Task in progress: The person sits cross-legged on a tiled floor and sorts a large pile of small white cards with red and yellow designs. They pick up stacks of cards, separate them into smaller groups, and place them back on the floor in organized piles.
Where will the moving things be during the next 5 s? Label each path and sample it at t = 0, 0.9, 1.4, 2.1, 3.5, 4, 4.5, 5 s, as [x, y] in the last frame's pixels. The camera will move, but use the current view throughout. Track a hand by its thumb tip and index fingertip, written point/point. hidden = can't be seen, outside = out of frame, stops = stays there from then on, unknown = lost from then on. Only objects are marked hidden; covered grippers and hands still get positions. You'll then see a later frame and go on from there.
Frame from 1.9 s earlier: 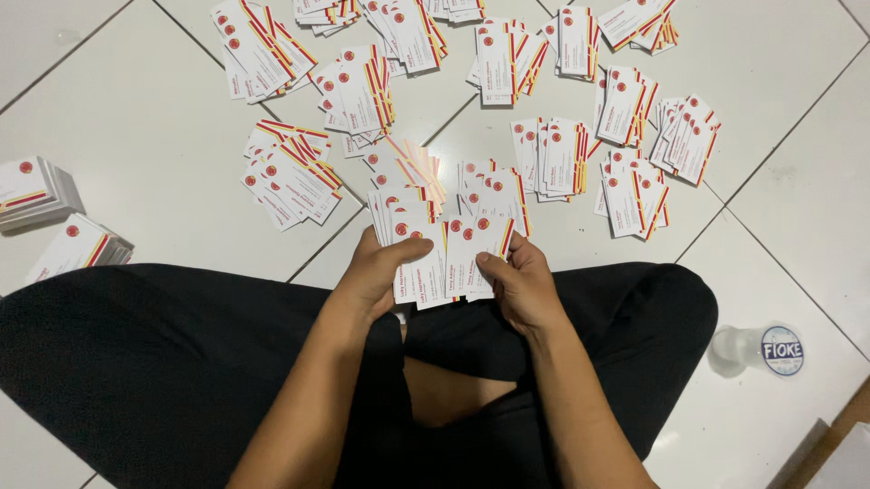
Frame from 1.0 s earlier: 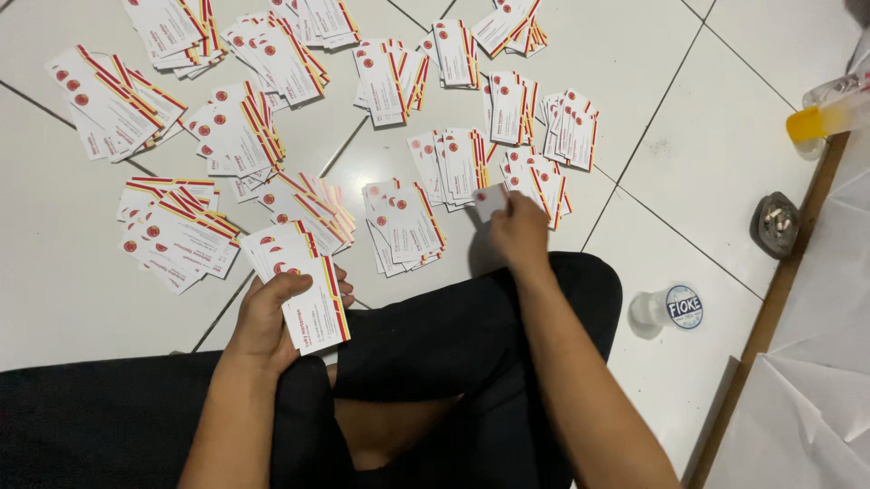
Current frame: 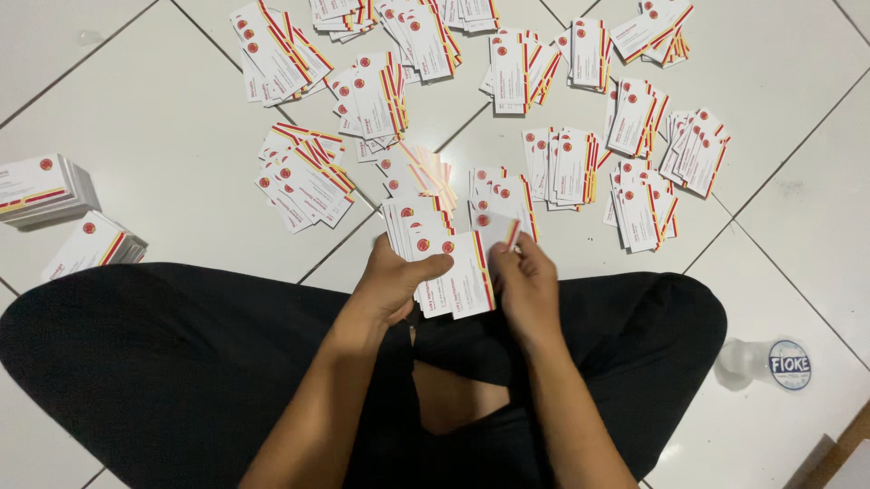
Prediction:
large stack of white cards with red and yellow stripes: [432, 258] [432, 264] [430, 264] [410, 260] [434, 252] [426, 256] [414, 259] [424, 260]
small bunch of white cards with red and yellow stripes: [496, 239] [499, 242] [488, 255] [553, 226] [595, 63] stops
small bunch of white cards with red and yellow stripes: hidden hidden hidden hidden hidden [495, 255] [480, 270] [507, 252]
left hand: [460, 261]/[447, 231] [463, 263]/[452, 232] [471, 262]/[456, 237] [426, 252]/[424, 243] [456, 238]/[443, 227] [450, 265]/[442, 235] [461, 271]/[451, 235] [444, 265]/[435, 240]
right hand: [492, 250]/[492, 235] [501, 247]/[498, 237] [465, 260]/[480, 237] [567, 254]/[562, 239] [444, 268]/[448, 254] [495, 238]/[483, 240] [467, 259]/[477, 250] [510, 242]/[503, 241]

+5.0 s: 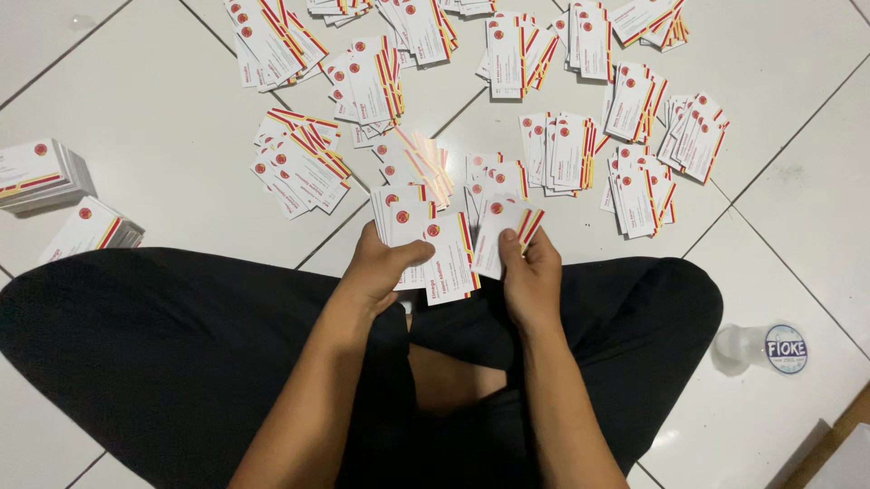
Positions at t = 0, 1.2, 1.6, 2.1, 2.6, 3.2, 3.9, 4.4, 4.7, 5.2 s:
large stack of white cards with red and yellow stripes: [421, 244] [430, 259] [430, 260] [421, 254] [415, 254] [406, 245] [391, 241] stops
small bunch of white cards with red and yellow stripes: [504, 236] [491, 227] [486, 227] [472, 236] [469, 239] [475, 253] [547, 220] [574, 218] [578, 222] [590, 216]
left hand: [442, 249]/[432, 225] [462, 263]/[452, 232] [461, 262]/[453, 231] [466, 255]/[447, 228] [459, 247]/[441, 229] [435, 242]/[429, 228] [416, 234]/[409, 223] [411, 235]/[418, 227] [406, 234]/[416, 230] [411, 237]/[424, 230]
right hand: [507, 226]/[501, 225] [491, 235]/[482, 235] [485, 236]/[476, 242] [460, 249]/[462, 253] [457, 248]/[459, 245] [482, 237]/[475, 224] [558, 238]/[559, 219] [574, 233]/[574, 201] [564, 258]/[573, 218] [579, 236]/[587, 191]

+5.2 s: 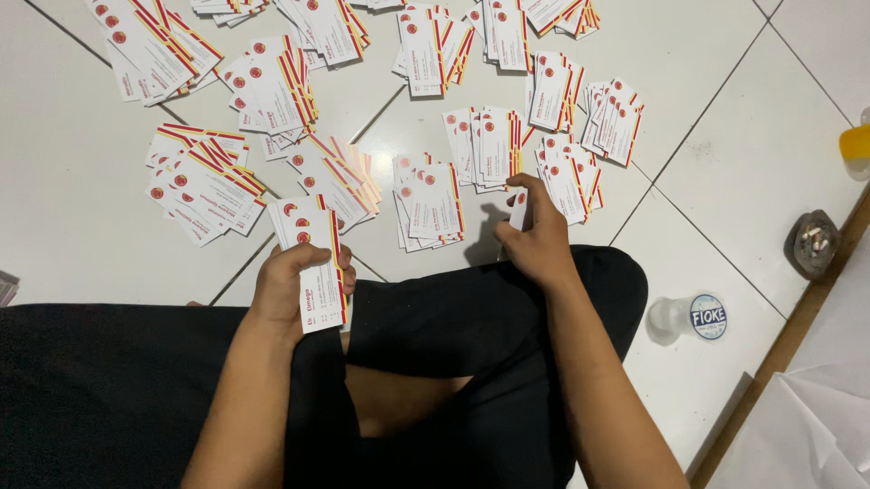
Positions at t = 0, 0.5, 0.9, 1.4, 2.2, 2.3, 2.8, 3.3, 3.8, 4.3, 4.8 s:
large stack of white cards with red and yellow stripes: [313, 262] [317, 266] [317, 267] [337, 278] [355, 279] [350, 276] [351, 265] [354, 265] [348, 266] stops
small bunch of white cards with red and yellow stripes: [517, 212] [511, 219] [506, 217] [617, 153] [611, 119] stops
small bunch of white cards with red and yellow stripes: hidden hidden hidden hidden [375, 270] [397, 260] [399, 266] [428, 246] [413, 255] [406, 256] [473, 207]
left hand: [332, 253]/[347, 244] [337, 256]/[353, 256] [335, 256]/[353, 253] [356, 275]/[371, 259] [381, 261]/[372, 247] [370, 258]/[366, 244] [380, 267]/[375, 246] [384, 274]/[373, 247] [384, 271]/[372, 239] [383, 267]/[373, 243] [363, 258]/[354, 243]
right hand: [508, 232]/[512, 186] [492, 210]/[510, 180] [521, 220]/[516, 166] [620, 160]/[629, 142] [363, 285]/[374, 255] [380, 262]/[383, 255] [372, 278]/[386, 261] [426, 248]/[421, 238] [425, 244]/[417, 244] [374, 276]/[395, 250] [471, 217]/[474, 207]

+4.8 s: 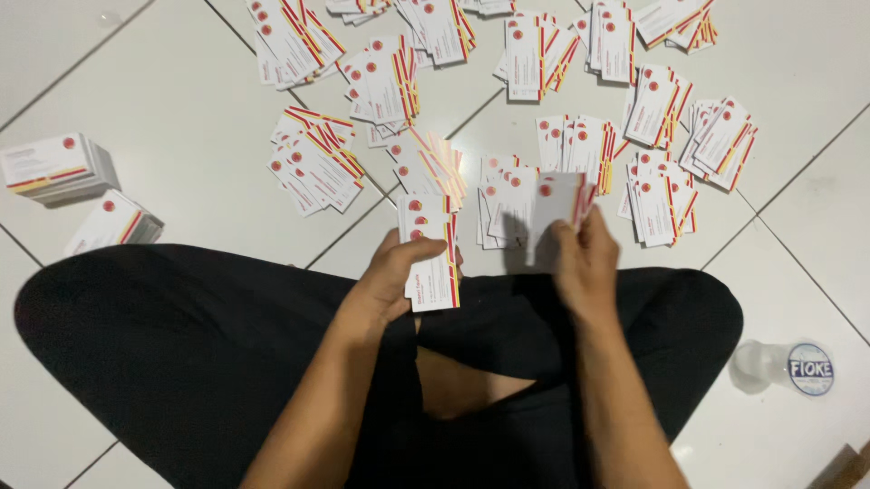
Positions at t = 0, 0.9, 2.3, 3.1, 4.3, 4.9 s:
large stack of white cards with red and yellow stripes: [430, 251] [409, 239] [381, 221] [392, 240] [392, 230] [416, 228]
small bunch of white cards with red and yellow stripes: [560, 215] [583, 201] [455, 213] [481, 221] [461, 126] outside
left hand: [450, 248]/[439, 235] [423, 235]/[432, 221] [413, 225]/[398, 202] [432, 251]/[419, 213] [404, 216]/[417, 217] [424, 214]/[431, 220]
right hand: [557, 224]/[560, 215] [581, 211]/[578, 194] [418, 219]/[432, 228] [446, 244]/[471, 225] [485, 138]/[486, 131] outside

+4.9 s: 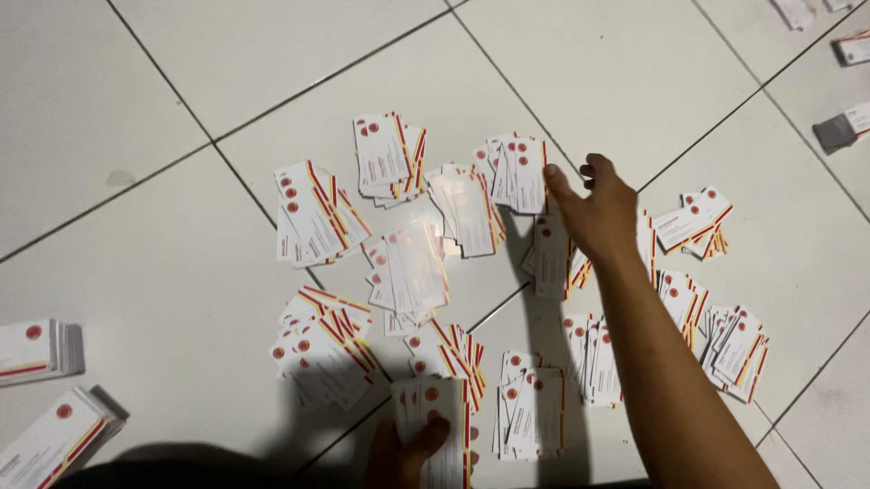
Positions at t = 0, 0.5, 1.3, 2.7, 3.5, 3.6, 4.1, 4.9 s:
large stack of white cards with red and yellow stripes: [432, 429] [439, 428] [422, 469] [370, 456] [271, 486] [222, 483] [251, 446] [397, 472]
small bunch of white cards with red and yellow stripes: hidden [470, 443] outside [476, 465] [397, 449] [398, 448] [371, 350] [504, 475]
left hand: [444, 419]/[448, 413] [467, 439]/[460, 418] [451, 481]/[445, 442] [372, 444]/[388, 430] [260, 482]/[320, 434] [209, 486]/[278, 428] [252, 442]/[270, 405] outside/[419, 432]
right hand: [546, 172]/[584, 163] [471, 453]/[477, 457] outside/[486, 481] [475, 481]/[470, 460] [421, 479]/[413, 445] [420, 473]/[417, 442] [353, 380]/[383, 344] [496, 462]/[484, 449]

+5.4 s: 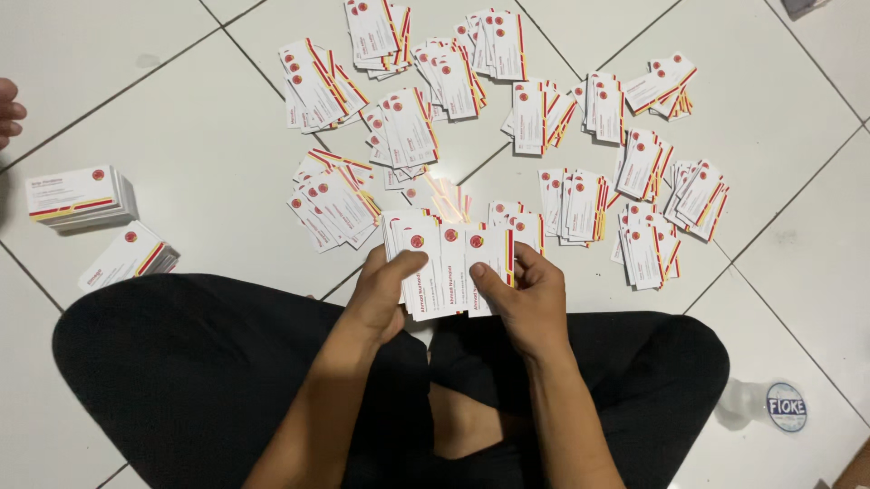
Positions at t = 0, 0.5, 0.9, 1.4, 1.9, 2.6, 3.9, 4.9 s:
large stack of white cards with red and yellow stripes: [424, 265] [457, 269] [479, 263] [492, 268] [470, 265] [447, 269] [489, 179] [398, 223]
small bunch of white cards with red and yellow stripes: [488, 269] [510, 295] [541, 299] [547, 299] [543, 302] [550, 256] [662, 88] [662, 88]
white card with red and yellow stripe: hidden hidden hidden hidden hidden hidden [517, 180] [453, 250]
left hand: [431, 252]/[431, 243] [491, 270]/[479, 253] [516, 277]/[500, 253] [511, 223]/[489, 243] [501, 257]/[483, 245] [455, 257]/[456, 242] [508, 150]/[485, 165] [427, 240]/[407, 220]
right hand: [468, 263]/[480, 249] [485, 292]/[494, 272] [512, 295]/[516, 275] [520, 296]/[523, 274] [525, 292]/[521, 274] [565, 282]/[560, 264] [511, 197]/[511, 179] [441, 259]/[448, 247]

